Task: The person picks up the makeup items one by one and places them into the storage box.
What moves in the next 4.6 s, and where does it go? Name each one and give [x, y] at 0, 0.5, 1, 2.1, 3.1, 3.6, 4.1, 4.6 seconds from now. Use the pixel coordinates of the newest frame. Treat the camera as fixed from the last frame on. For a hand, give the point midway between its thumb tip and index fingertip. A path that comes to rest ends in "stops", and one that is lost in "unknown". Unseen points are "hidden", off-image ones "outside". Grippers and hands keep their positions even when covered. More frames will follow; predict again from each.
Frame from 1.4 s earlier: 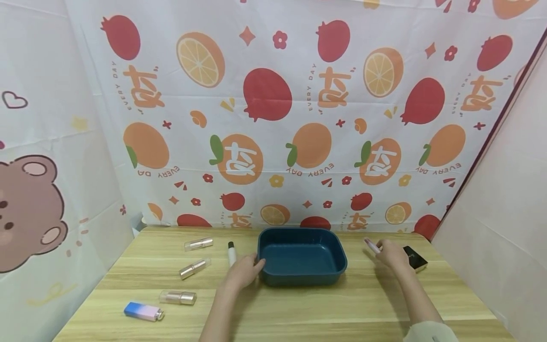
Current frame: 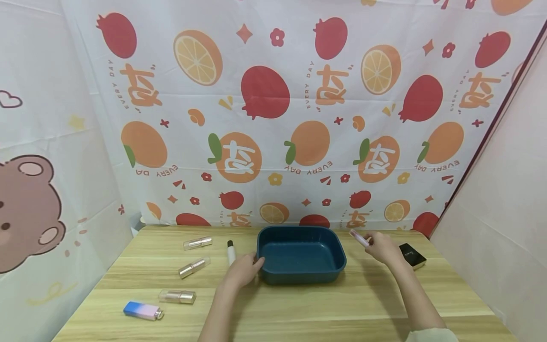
pink and white lip gloss tube: [361, 239] [354, 238] [348, 236] [329, 236] [317, 238] [313, 241] [312, 245] [312, 252]
right hand: [352, 246] [343, 245] [338, 243] [321, 242] [309, 245] [305, 246] [303, 249] [302, 254]

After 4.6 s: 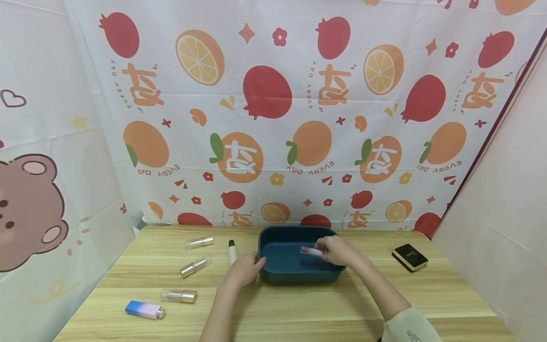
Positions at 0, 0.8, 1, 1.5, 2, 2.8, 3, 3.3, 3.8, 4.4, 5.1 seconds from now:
pink and white lip gloss tube: [314, 252] [318, 268] stops
right hand: [304, 254] [305, 257] [305, 256] [306, 256] [308, 253] [311, 248] [313, 248] [317, 246] [326, 243] [337, 243] [347, 241]

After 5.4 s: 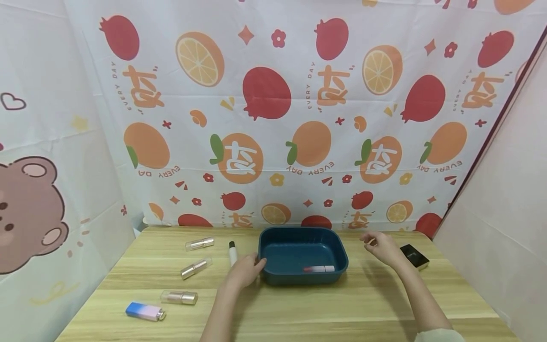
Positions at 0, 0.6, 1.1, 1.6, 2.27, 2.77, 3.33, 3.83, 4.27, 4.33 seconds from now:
right hand: [350, 244] [356, 245] [363, 246] [372, 246] [383, 249] [390, 251] [399, 254] unknown

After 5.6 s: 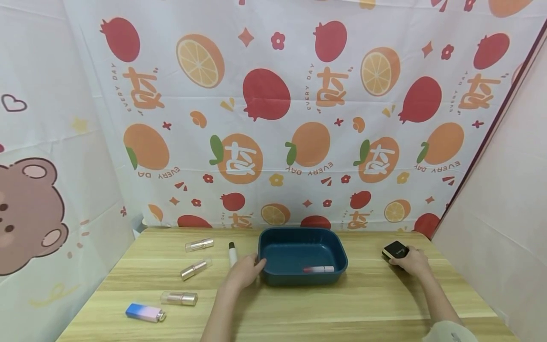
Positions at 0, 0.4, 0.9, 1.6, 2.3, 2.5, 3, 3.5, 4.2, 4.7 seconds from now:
black square compact with gold trim: [397, 252] [393, 252] [388, 249] [384, 248] [375, 243] [373, 243] [370, 242] [366, 241] [360, 239] [359, 237]
right hand: [387, 256] [383, 255] [378, 252] [374, 251] [366, 247] [364, 247] [360, 245] [355, 244] [350, 241] [348, 240]

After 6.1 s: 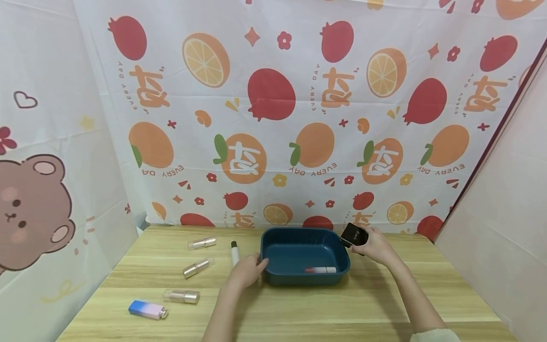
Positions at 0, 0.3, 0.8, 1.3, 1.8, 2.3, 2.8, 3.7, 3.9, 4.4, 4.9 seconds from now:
black square compact with gold trim: [355, 237] [353, 237] [348, 236] [343, 237] [342, 236] [342, 236] [339, 237] [331, 237] [328, 238] [321, 239] [314, 239]
right hand: [341, 238] [339, 238] [334, 239] [329, 238] [328, 237] [327, 237] [324, 238] [317, 238] [313, 239] [307, 240] [300, 240]

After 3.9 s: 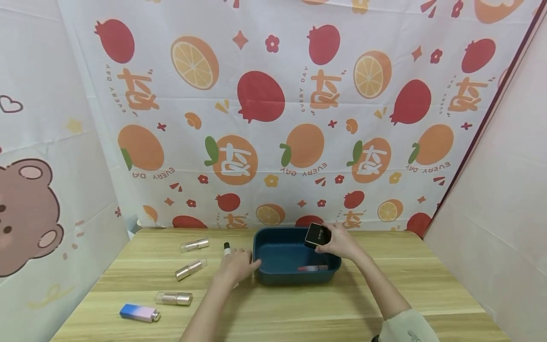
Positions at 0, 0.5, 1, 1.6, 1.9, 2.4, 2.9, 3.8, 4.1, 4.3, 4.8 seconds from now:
black square compact with gold trim: [319, 237] [313, 238] [305, 239] [298, 240] [296, 241] [291, 242] [286, 246] [273, 253] [272, 257] stops
right hand: [305, 238] [298, 240] [292, 240] [284, 241] [282, 241] [276, 243] [272, 246] [259, 255] [255, 257] [256, 254] [264, 248]

